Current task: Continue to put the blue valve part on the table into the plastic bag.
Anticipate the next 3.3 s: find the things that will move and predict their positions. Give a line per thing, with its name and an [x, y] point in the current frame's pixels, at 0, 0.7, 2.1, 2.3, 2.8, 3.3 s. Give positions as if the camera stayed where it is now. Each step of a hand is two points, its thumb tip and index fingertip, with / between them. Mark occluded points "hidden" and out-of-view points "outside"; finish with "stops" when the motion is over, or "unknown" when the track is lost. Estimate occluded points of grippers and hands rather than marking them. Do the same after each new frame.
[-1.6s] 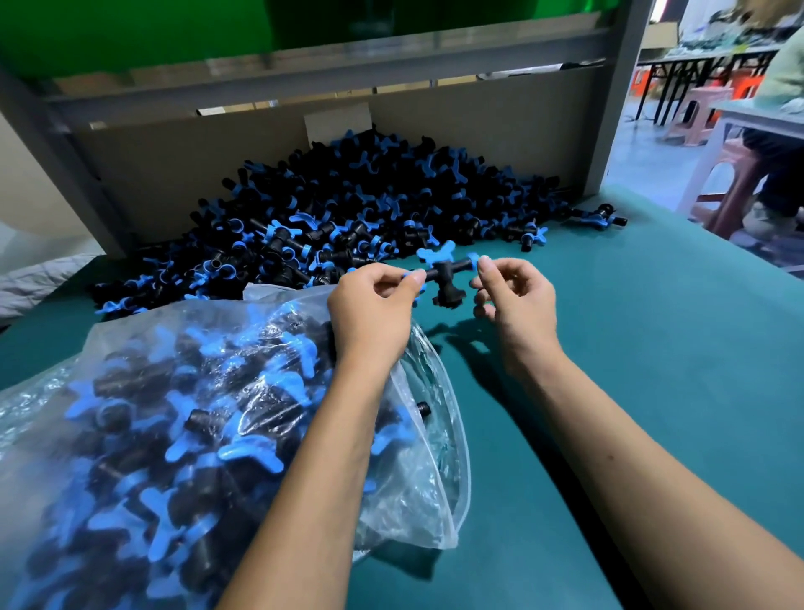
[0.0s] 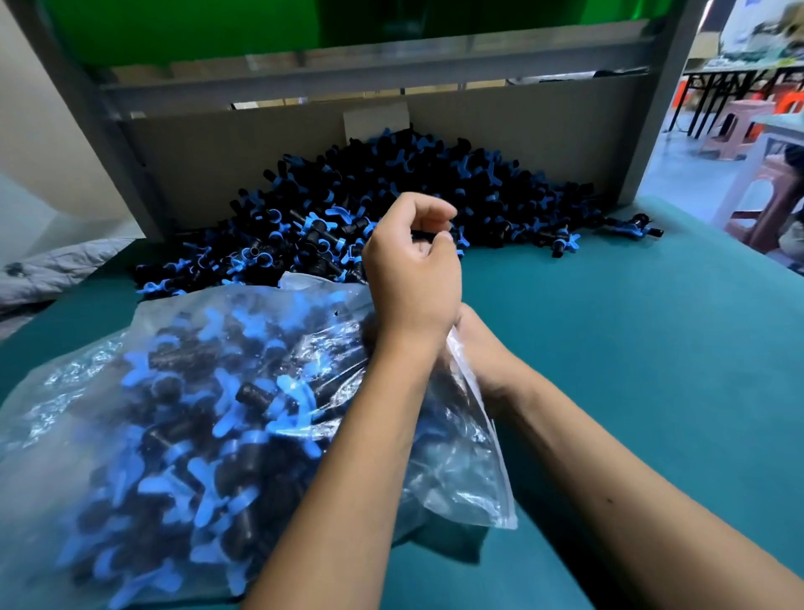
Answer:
black valve with blue handle: hidden [463, 305] [490, 299] [484, 296] [484, 293] [476, 273]
left hand: [431, 246]/[448, 224] [427, 295]/[438, 275] [480, 296]/[467, 294] [474, 292]/[463, 289] [468, 288]/[463, 282] [455, 272]/[448, 280]
right hand: [401, 351]/[408, 330] [453, 320]/[447, 307] [513, 280]/[508, 290] [503, 295]/[497, 285] [507, 290]/[503, 282] [507, 279]/[514, 285]

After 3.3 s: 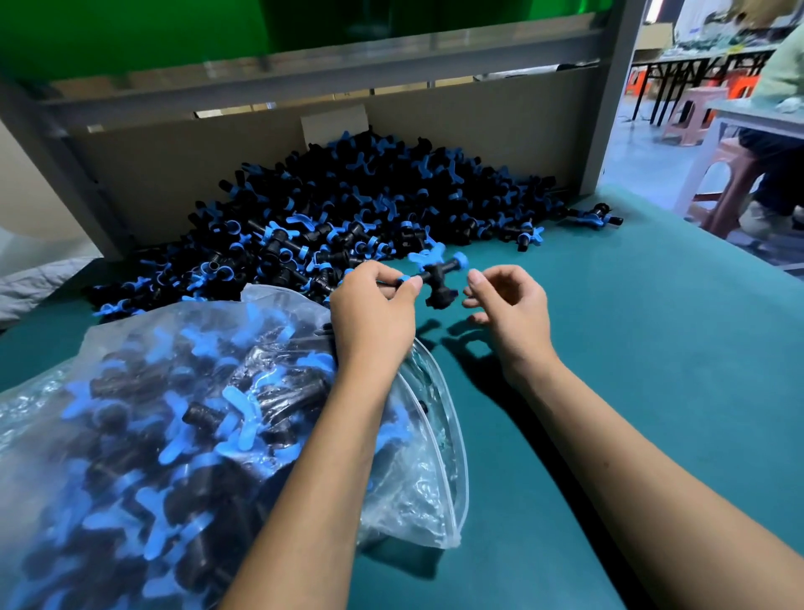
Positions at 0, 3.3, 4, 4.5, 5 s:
black valve with blue handle: hidden [407, 278] [466, 314] [453, 328] [436, 304]
left hand: [413, 274]/[407, 283] [377, 302]/[383, 286] [413, 288]/[415, 271] [462, 321]/[444, 303] [436, 294]/[418, 297]
right hand: [467, 277]/[476, 282] [403, 289]/[401, 277] [464, 278]/[458, 300] [450, 276]/[437, 306] [441, 309]/[448, 298]

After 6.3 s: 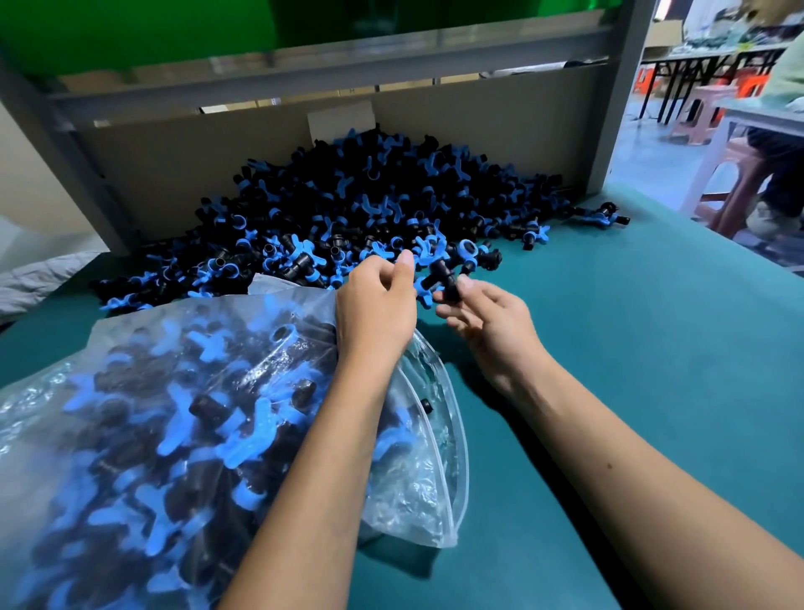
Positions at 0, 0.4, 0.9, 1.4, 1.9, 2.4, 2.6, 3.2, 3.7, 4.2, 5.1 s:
black valve with blue handle: [423, 292] [423, 292] [428, 294] [432, 296] [435, 298] [444, 290] [449, 294] [453, 287] [453, 293] [447, 277] [428, 322]
left hand: [404, 247]/[408, 284] [377, 237]/[389, 265] [407, 233]/[422, 203] [409, 269]/[442, 242] [400, 318]/[416, 297] [413, 297]/[402, 274] [433, 285]/[425, 280] [426, 286]/[424, 280] [435, 291]/[431, 289] [428, 273]/[423, 288] [386, 263]/[399, 217]
right hand: [455, 282]/[447, 291] [471, 281]/[450, 285] [383, 356]/[375, 345] [388, 359]/[385, 346] [440, 311]/[431, 288] [472, 289]/[462, 292] [476, 285]/[465, 293] [482, 287]/[476, 281] [469, 292]/[468, 286] [433, 310]/[458, 303] [424, 289]/[422, 322]

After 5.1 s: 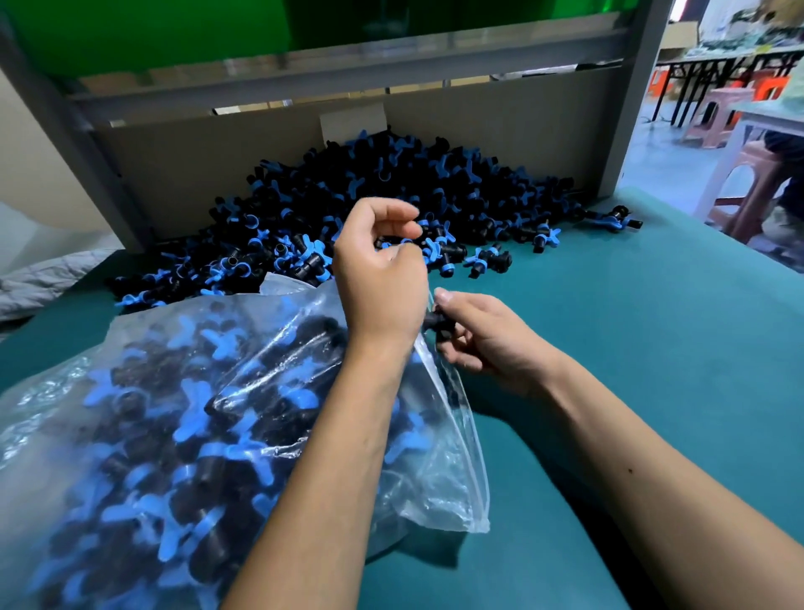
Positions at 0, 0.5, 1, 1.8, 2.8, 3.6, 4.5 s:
black valve with blue handle: [486, 260] [486, 260] [486, 260] [471, 264] [465, 303] [464, 291] [452, 294]
left hand: [398, 264]/[412, 219] [406, 226]/[434, 187] [399, 233]/[426, 193] [391, 303]/[417, 282] [436, 282]/[432, 290] [438, 289]/[425, 273] [446, 279]/[431, 284]

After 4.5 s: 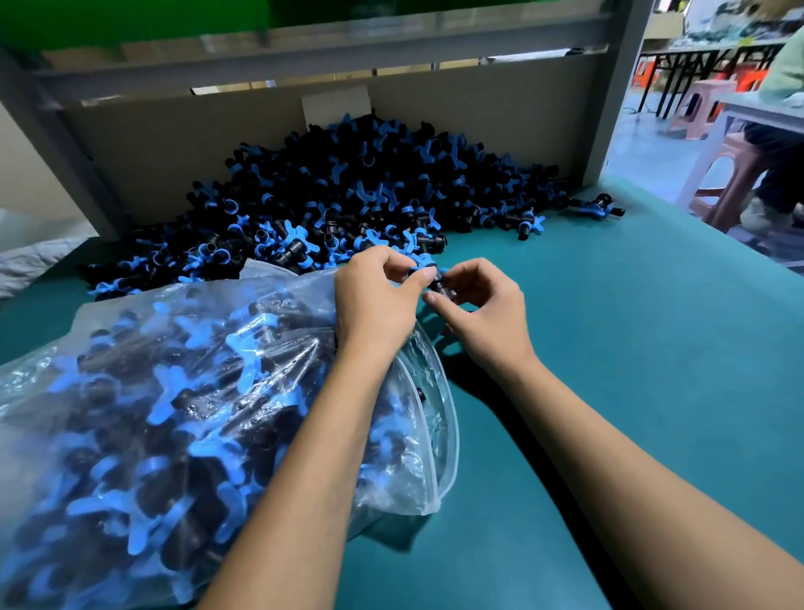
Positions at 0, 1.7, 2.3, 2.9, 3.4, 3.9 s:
black valve with blue handle: hidden hidden [420, 269] [441, 279] [439, 289] [434, 285]
left hand: [429, 264]/[414, 270] [362, 220]/[360, 245] [358, 268]/[388, 230] [427, 266]/[401, 251] [437, 271]/[421, 287] [429, 284]/[417, 286]
right hand: [428, 294]/[448, 288] [345, 306]/[330, 293] [415, 275]/[415, 262] [474, 273]/[469, 277] [449, 275]/[451, 298] [456, 279]/[446, 276]

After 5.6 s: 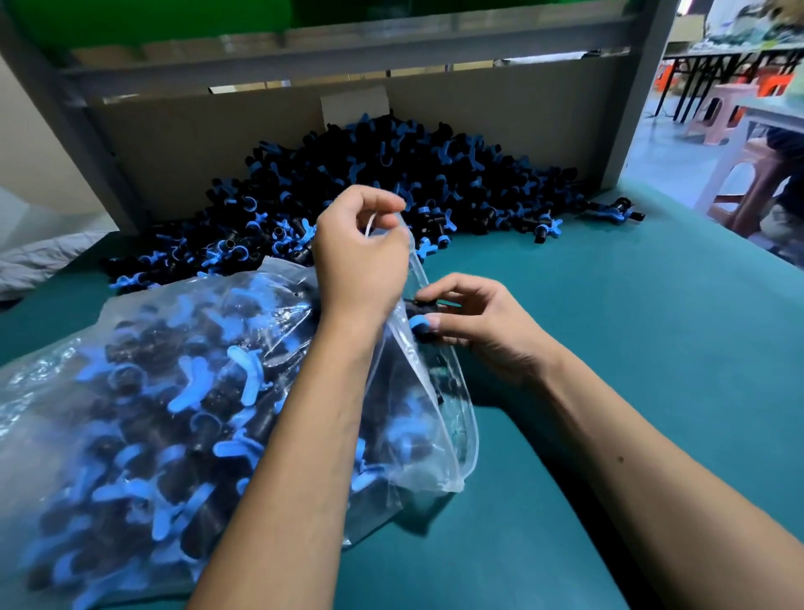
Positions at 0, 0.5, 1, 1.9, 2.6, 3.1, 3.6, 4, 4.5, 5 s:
clear plastic bag of valves: [224, 415] [186, 429] [196, 431] [217, 420] stops
black valve with blue handle: hidden hidden hidden hidden [467, 269] [462, 303] [449, 282] [439, 286] [450, 285] [445, 282]
left hand: [390, 238]/[401, 211] [403, 202]/[430, 179] [384, 253]/[403, 238] [387, 301]/[413, 294] [421, 293]/[412, 273] [463, 300]/[443, 289] [436, 276]/[424, 265] [422, 267]/[420, 257] [453, 277]/[431, 267] [446, 283]/[429, 281]

